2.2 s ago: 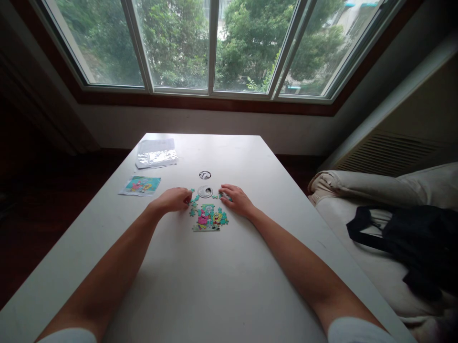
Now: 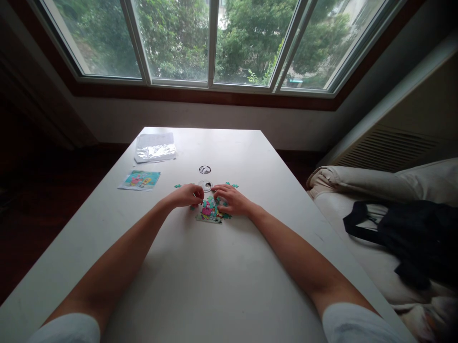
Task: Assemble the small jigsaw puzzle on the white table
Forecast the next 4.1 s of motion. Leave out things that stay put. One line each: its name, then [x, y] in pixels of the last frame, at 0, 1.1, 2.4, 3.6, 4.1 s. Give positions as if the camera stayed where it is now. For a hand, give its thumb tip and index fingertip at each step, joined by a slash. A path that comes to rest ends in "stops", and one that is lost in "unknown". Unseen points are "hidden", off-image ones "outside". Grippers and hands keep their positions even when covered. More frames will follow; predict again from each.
left hand: [201, 202]/[202, 201] [201, 205]/[200, 205] [190, 204]/[187, 202] [210, 199]/[211, 202] [203, 191]/[205, 194]
right hand: [221, 207]/[215, 201] [220, 207]/[215, 201] [239, 177]/[236, 180] [235, 196]/[230, 194] [231, 193]/[226, 192]

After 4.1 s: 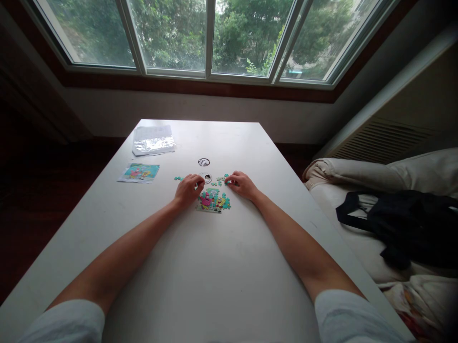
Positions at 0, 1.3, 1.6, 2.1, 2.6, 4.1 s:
small teal puzzle piece: hidden hidden [189, 191] [189, 191] [189, 190] [206, 195]
left hand: [202, 183]/[204, 186] [200, 203]/[202, 204] [189, 192]/[191, 193] [188, 192]/[188, 191] [187, 192]/[190, 189] [203, 197]/[202, 196]
right hand: [229, 184]/[225, 184] [230, 183]/[226, 182] [230, 184]/[227, 181] [230, 183]/[227, 182] [230, 183]/[227, 182] [209, 197]/[208, 193]

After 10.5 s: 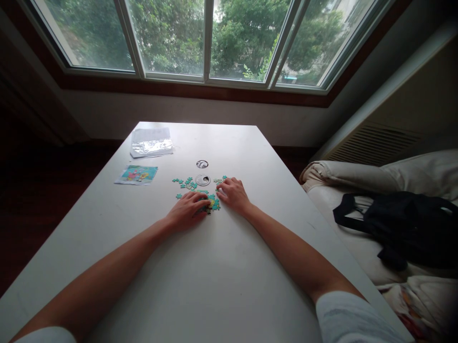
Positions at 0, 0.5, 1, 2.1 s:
right hand: [218, 193]/[217, 190] [219, 192]/[218, 190] [219, 192]/[218, 191] [227, 187]/[223, 184]

